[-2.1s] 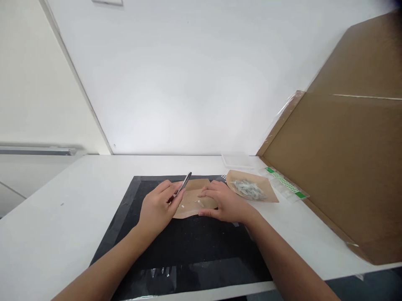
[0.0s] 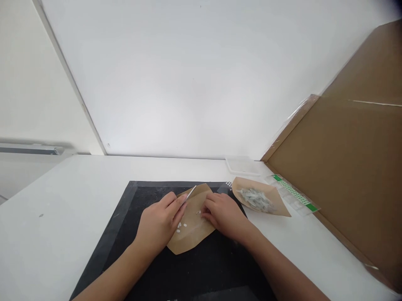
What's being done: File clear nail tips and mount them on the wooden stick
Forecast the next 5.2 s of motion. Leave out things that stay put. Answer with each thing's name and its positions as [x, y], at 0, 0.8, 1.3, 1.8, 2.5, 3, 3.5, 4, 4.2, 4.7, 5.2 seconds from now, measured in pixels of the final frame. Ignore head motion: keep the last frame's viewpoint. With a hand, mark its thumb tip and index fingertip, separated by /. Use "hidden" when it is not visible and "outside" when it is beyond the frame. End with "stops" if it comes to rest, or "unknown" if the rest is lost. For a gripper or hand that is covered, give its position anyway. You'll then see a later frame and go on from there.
black nail file: [186, 199] [192, 207] [195, 213] [195, 213] [194, 213] stops
brown paper tray with a few nail tips: [192, 220] [189, 212] stops
small clear nail tip: [200, 212] [208, 201] [204, 204] [202, 205] [198, 207] [198, 202] [197, 206] [201, 204] [200, 203] [196, 208] [198, 203]
left hand: [184, 203]/[187, 196] [193, 212]/[198, 203] [197, 215]/[202, 207] [197, 217]/[196, 230] [195, 214]/[189, 236] [195, 212]/[190, 234] [196, 212]/[193, 230] [195, 212]/[199, 218] [193, 212]/[200, 209] [193, 213]/[200, 208] [193, 213]/[200, 212]
right hand: [203, 214]/[207, 214] [208, 200]/[207, 198] [206, 203]/[209, 209] [206, 206]/[208, 212] [203, 207]/[207, 216] [202, 205]/[206, 214] [202, 207]/[206, 216] [204, 205]/[208, 210] [204, 204]/[207, 211] [199, 209]/[203, 214] [201, 204]/[205, 212]

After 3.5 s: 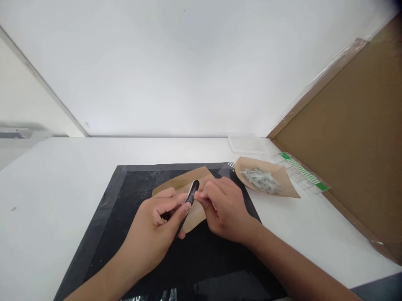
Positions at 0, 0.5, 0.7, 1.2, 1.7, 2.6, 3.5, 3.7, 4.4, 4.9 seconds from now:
small clear nail tip: [194, 195] [199, 193] [198, 192] [193, 198] [196, 192] [192, 197] [194, 192] [196, 187] [197, 188] [194, 195]
left hand: [193, 203]/[189, 223] [192, 203]/[196, 209] [190, 204]/[198, 199] [190, 205]/[198, 197] [189, 205]/[198, 201] [192, 204]/[195, 214] [191, 204]/[198, 209] [190, 204]/[194, 215] [190, 204]/[196, 210] [190, 205]/[194, 214]
right hand: [200, 196]/[206, 207] [203, 194]/[208, 201] [202, 193]/[207, 201] [197, 199]/[201, 205] [200, 193]/[205, 202] [199, 193]/[204, 203] [200, 190]/[206, 200] [200, 190]/[204, 198] [200, 191]/[204, 198] [198, 195]/[202, 202]

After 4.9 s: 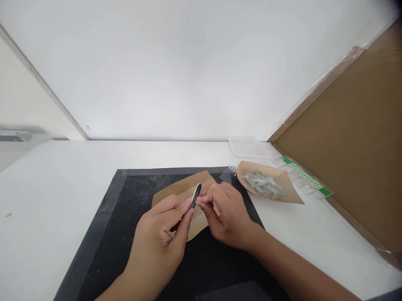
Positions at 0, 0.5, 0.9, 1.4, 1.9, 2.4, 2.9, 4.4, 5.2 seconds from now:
black nail file: [192, 207] [191, 202] [192, 201] [193, 202] [175, 194] [175, 201] [167, 194] [168, 190] [172, 195]
small clear nail tip: [197, 201] [220, 184] [219, 182] [215, 187] [211, 189] [209, 191] [223, 176] [230, 185] hidden
left hand: [193, 211]/[197, 220] [192, 206]/[199, 200] [192, 207]/[199, 194] [193, 209]/[201, 196] [178, 195]/[180, 187] [181, 201]/[180, 200] [174, 192]/[164, 210] [174, 193]/[173, 202] [177, 196]/[175, 201]
right hand: [200, 201]/[205, 208] [222, 185]/[224, 190] [222, 185]/[226, 190] [217, 187]/[222, 194] [215, 188]/[224, 195] [213, 191]/[222, 197] [226, 176]/[234, 183] [234, 186]/[232, 186] [283, 150]/[275, 152]

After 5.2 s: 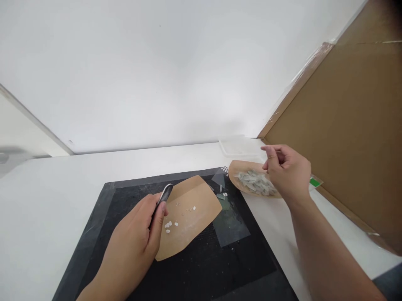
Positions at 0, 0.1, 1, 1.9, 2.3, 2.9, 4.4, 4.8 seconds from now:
black nail file: [160, 205] [160, 205] [161, 206] [161, 208] [162, 208] [163, 209] [182, 223] [181, 225]
small clear nail tip: hidden hidden hidden [244, 164] [246, 162] [243, 161] [191, 205] [192, 204]
left hand: [164, 206]/[164, 211] [165, 207]/[165, 211] [166, 210]/[165, 214] [168, 209]/[166, 216] [168, 210]/[166, 217] [168, 211]/[168, 217] [188, 224]/[192, 232] [191, 225]/[191, 235]
right hand: [268, 147]/[262, 150] [272, 146]/[264, 156] [240, 172]/[240, 176] [249, 164]/[246, 167] [250, 162]/[248, 164] [246, 162]/[241, 163] [196, 207]/[200, 212] [196, 205]/[197, 208]

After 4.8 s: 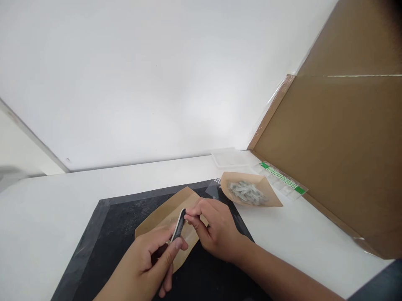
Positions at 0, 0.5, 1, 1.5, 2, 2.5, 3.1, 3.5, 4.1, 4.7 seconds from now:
small clear nail tip: [185, 216] [182, 219] [180, 227] [180, 215] [175, 225] [176, 223] [179, 219] [177, 220] [177, 221] [175, 229]
left hand: [184, 237]/[185, 249] [183, 232]/[186, 256] [184, 234]/[183, 263] [181, 233]/[178, 259] [178, 232]/[172, 256] [179, 231]/[174, 257] [179, 230]/[175, 257] [178, 231]/[171, 259] stops
right hand: [189, 217]/[190, 219] [188, 218]/[190, 225] [185, 222]/[190, 232] [185, 217]/[191, 228] [177, 223]/[182, 227] [179, 223]/[184, 228] [185, 217]/[191, 228] [184, 218]/[190, 229] [181, 219]/[188, 229] [181, 220]/[189, 232]

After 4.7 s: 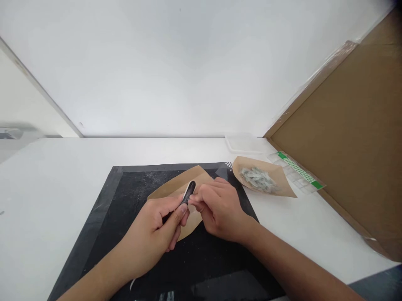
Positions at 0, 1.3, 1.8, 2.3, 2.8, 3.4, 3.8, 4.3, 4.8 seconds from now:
small clear nail tip: [188, 201] [193, 188] [193, 187] [192, 186] [194, 186] [187, 198] [192, 185] [192, 189] [196, 186]
left hand: [190, 204]/[181, 226] [191, 203]/[181, 227] [191, 203]/[181, 228] [191, 204]/[182, 227] [191, 203]/[181, 228] [189, 205]/[181, 231] [189, 206]/[180, 231] [188, 203]/[182, 223] [191, 205]/[192, 218]
right hand: [195, 194]/[203, 206] [197, 190]/[203, 202] [198, 189]/[201, 201] [197, 187]/[202, 198] [197, 187]/[202, 197] [193, 191]/[200, 202] [198, 188]/[201, 198] [196, 189]/[203, 196] [197, 186]/[203, 191]

